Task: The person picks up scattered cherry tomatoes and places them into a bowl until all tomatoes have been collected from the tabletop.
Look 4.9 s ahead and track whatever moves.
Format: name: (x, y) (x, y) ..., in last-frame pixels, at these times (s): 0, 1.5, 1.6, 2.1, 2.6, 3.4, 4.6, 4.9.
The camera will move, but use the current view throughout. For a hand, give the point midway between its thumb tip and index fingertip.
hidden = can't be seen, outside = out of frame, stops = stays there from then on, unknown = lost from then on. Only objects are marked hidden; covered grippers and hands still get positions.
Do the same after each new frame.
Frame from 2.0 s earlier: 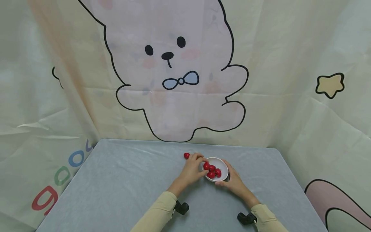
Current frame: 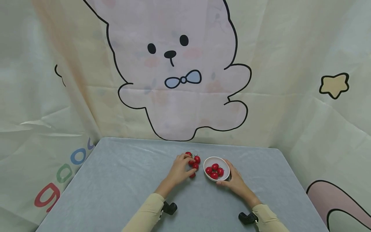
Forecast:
left hand: (198, 166) (194, 171) (194, 171) (194, 172) (195, 174) (195, 175) stops

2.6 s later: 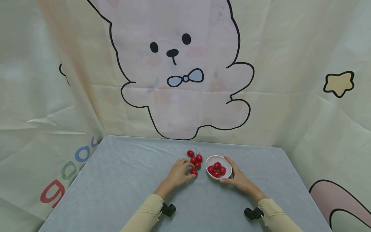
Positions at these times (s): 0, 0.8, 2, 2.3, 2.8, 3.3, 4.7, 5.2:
red cherry tomato: (194, 172) (194, 172) (196, 173) (196, 173) (196, 171) (196, 167) (209, 160) (212, 162)
left hand: (197, 173) (197, 174) (198, 175) (200, 175) (199, 174) (200, 169) (213, 162) (216, 164)

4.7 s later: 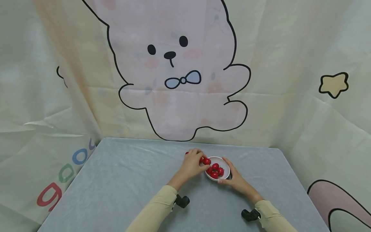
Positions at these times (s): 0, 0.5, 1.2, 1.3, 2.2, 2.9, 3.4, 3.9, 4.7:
red cherry tomato: (207, 161) (210, 163) (214, 166) stops
left hand: (211, 163) (214, 165) (218, 167) (219, 168) (216, 166) (207, 162) (202, 163) (200, 165) (200, 166)

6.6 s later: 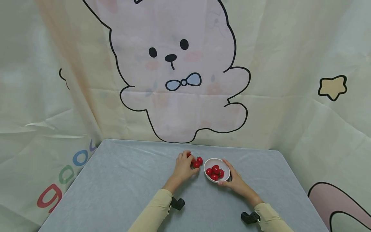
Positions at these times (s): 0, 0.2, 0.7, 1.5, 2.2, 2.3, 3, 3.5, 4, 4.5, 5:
red cherry tomato: (197, 164) (196, 164) (198, 161) (201, 158) (208, 159) (209, 160) (210, 165) stops
left hand: (200, 166) (200, 165) (201, 163) (205, 160) (212, 161) (213, 161) (213, 163) (211, 163) (205, 162) (199, 162) (196, 163)

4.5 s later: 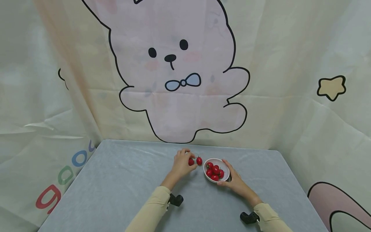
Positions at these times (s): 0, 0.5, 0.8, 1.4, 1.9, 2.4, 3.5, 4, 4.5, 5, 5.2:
red cherry tomato: (191, 162) (191, 162) (191, 162) (194, 165) (194, 165) (194, 165) (196, 160) (200, 159) (205, 163) (208, 165) (209, 167)
left hand: (198, 162) (196, 163) (195, 164) (195, 166) (197, 166) (197, 166) (198, 162) (203, 161) (208, 164) (211, 166) (212, 168)

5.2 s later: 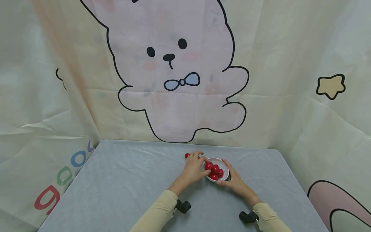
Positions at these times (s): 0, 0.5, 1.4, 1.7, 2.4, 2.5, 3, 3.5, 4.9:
red cherry tomato: (209, 166) (210, 170) (211, 174) stops
left hand: (211, 168) (213, 171) (214, 175) (214, 175) (208, 168) (207, 167) (204, 163) (204, 160) (192, 155)

